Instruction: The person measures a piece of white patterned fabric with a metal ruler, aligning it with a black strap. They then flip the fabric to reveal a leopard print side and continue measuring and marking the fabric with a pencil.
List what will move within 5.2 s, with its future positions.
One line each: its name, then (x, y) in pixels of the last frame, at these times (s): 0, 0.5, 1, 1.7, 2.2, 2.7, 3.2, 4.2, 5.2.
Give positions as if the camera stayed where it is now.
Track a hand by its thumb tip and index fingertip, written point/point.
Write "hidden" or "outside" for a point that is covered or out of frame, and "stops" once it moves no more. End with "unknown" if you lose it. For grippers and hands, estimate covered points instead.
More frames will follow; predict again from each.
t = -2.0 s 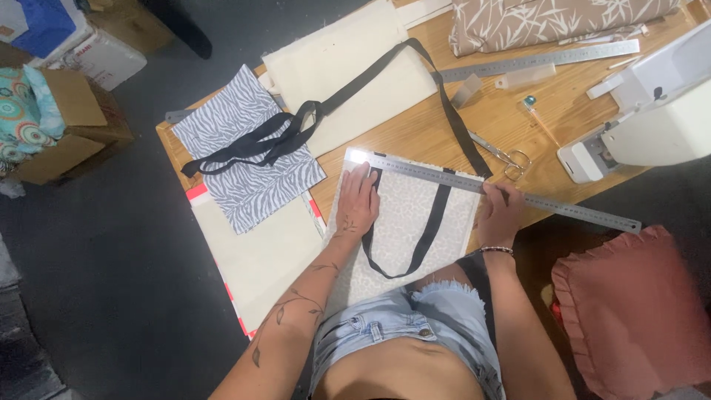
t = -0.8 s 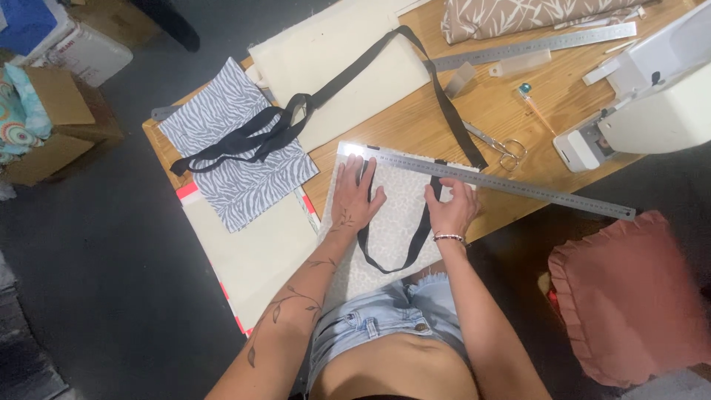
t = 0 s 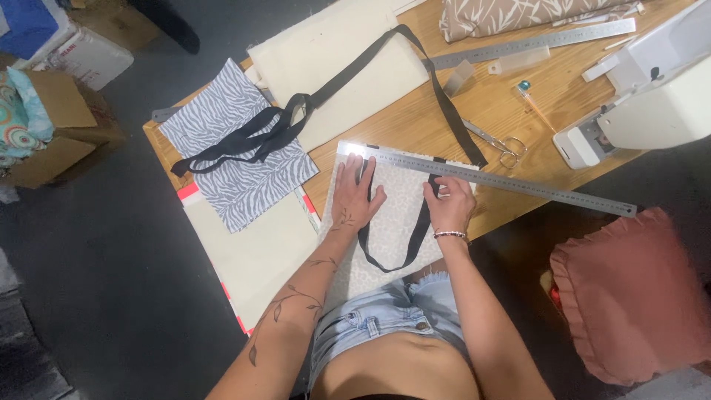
right hand: (426, 187)/(438, 182) (448, 186)/(452, 188) (503, 194)/(498, 199) (496, 192)/(491, 202) (492, 192)/(489, 200) (446, 198)/(448, 182) (449, 199)/(453, 183) (438, 197)/(444, 184) (461, 201)/(475, 184)

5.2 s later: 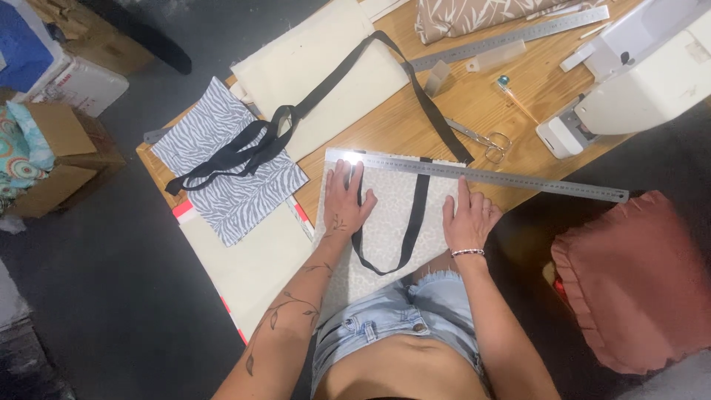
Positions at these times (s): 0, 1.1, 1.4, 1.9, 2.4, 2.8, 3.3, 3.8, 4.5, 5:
right hand: (449, 199)/(461, 181) (449, 199)/(460, 180) (450, 200)/(461, 180) (441, 200)/(452, 179) (369, 192)/(370, 169) (366, 191)/(365, 167) (368, 191)/(369, 170) (395, 199)/(401, 176) (401, 201)/(407, 177) (409, 202)/(415, 178)

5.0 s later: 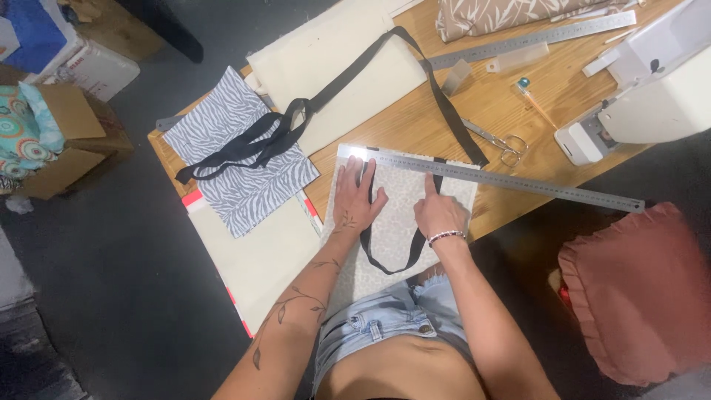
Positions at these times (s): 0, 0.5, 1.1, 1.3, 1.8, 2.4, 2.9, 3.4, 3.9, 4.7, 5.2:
small translucent plastic pin case: (457, 77) (457, 77) (457, 77) (457, 77) (457, 77) (401, 92) (399, 106) (380, 100) (360, 93) (353, 90) (353, 90)
left hand: (381, 187)/(374, 159) (380, 187)/(373, 158) (380, 187)/(373, 157) (381, 187)/(373, 157) (381, 183)/(372, 156) (408, 107)/(402, 78) (373, 109)/(399, 81) (384, 113)/(382, 88) (366, 103)/(357, 90) (365, 163)/(364, 155) (374, 176)/(372, 166)
right hand: (422, 202)/(428, 177) (424, 202)/(430, 179) (430, 188)/(433, 175) (467, 154)/(467, 155) (457, 97)/(477, 58) (413, 89)/(414, 63) (412, 107)/(415, 94) (404, 88)/(404, 79) (419, 124)/(420, 116) (416, 144)/(415, 145) (397, 168)/(396, 167)

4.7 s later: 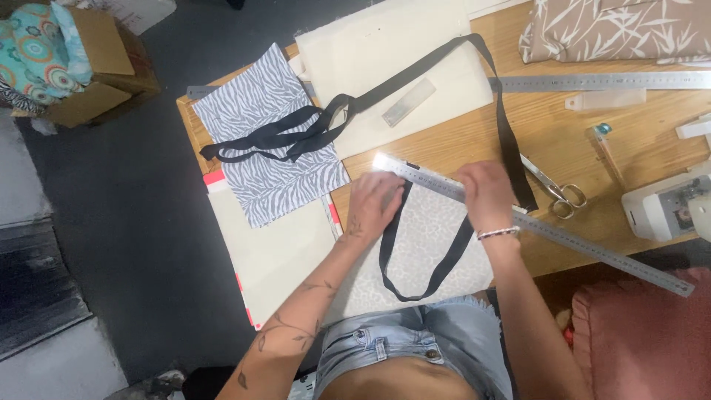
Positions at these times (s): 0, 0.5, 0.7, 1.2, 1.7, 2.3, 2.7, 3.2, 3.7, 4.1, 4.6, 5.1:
long metal ruler: (532, 224) (530, 224) (531, 224) (542, 211) stops
short black strap: (453, 254) (453, 254) (453, 254) (453, 254) (453, 254) (453, 254) (453, 254) (453, 254) (453, 254) (452, 254) (488, 222) (532, 132)
left hand: (403, 190)/(404, 181) (408, 201)/(409, 191) (408, 203)/(409, 192) (407, 205)/(410, 195) (407, 203)/(410, 194) (407, 203)/(409, 194) (406, 203)/(409, 196) (406, 203)/(409, 195) (406, 203)/(410, 194) (403, 203)/(395, 176) (443, 167)/(428, 178) (460, 120)/(458, 98)
right hand: (461, 174)/(460, 174) (434, 195)/(434, 193) (435, 189)/(437, 188) (452, 165)/(454, 165) (428, 184)/(430, 182) (449, 185)/(448, 186) (454, 185)/(452, 187) (497, 160)/(497, 155) (478, 208)/(496, 200) (462, 228)/(490, 210) (533, 173)/(531, 184) (559, 135)/(587, 119)

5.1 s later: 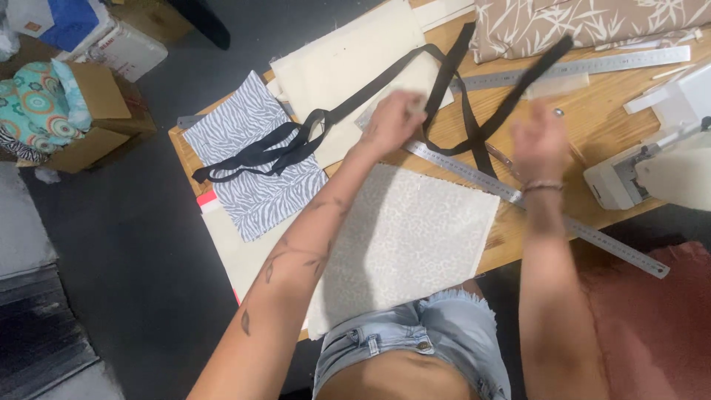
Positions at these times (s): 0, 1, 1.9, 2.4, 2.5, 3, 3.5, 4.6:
short black strap: (492, 122) (494, 118) (494, 118) (494, 118) (494, 118) (458, 154) (457, 187) (450, 192)
left hand: (425, 118)/(421, 99) (412, 190)/(416, 182) (409, 185)/(411, 182) (406, 183)/(410, 175) (407, 184)/(408, 180) (407, 220)/(405, 218) (404, 226)/(402, 225) (421, 241)/(419, 227)
right hand: (515, 121)/(538, 104) (423, 188)/(426, 185) (517, 146)/(522, 140) (448, 159)/(444, 142) (447, 153)/(442, 145) (424, 207)/(418, 208) (416, 236)/(418, 235) (476, 177)/(474, 168)

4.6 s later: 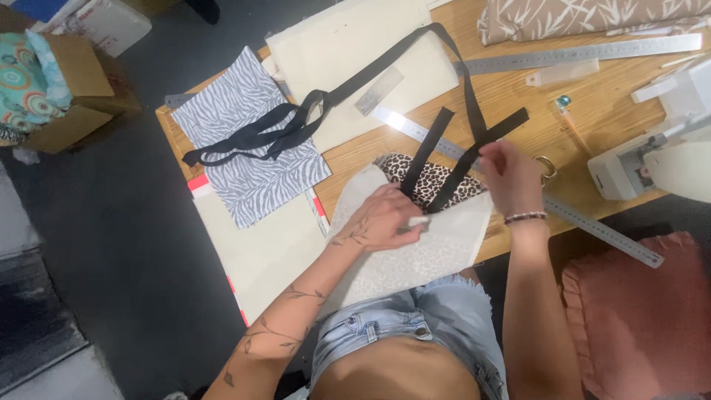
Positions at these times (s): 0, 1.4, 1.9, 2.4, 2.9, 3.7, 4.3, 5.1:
short black strap: (452, 181) (462, 148) (455, 167) (456, 171) (458, 167) (461, 170) (461, 168) (456, 172)
left hand: (423, 231)/(421, 217) (416, 153)/(414, 147) (413, 165)/(411, 149) (409, 150)/(403, 143) (420, 207)/(400, 183) (403, 204)/(393, 189) (400, 210)/(393, 198) (403, 192)/(396, 191)
right hand: (480, 166)/(478, 157) (460, 169)/(458, 170) (458, 186)/(464, 176) (458, 187)/(459, 187) (433, 209)/(451, 207) (437, 229)/(449, 195) (397, 236)/(415, 220) (400, 233)/(409, 222)

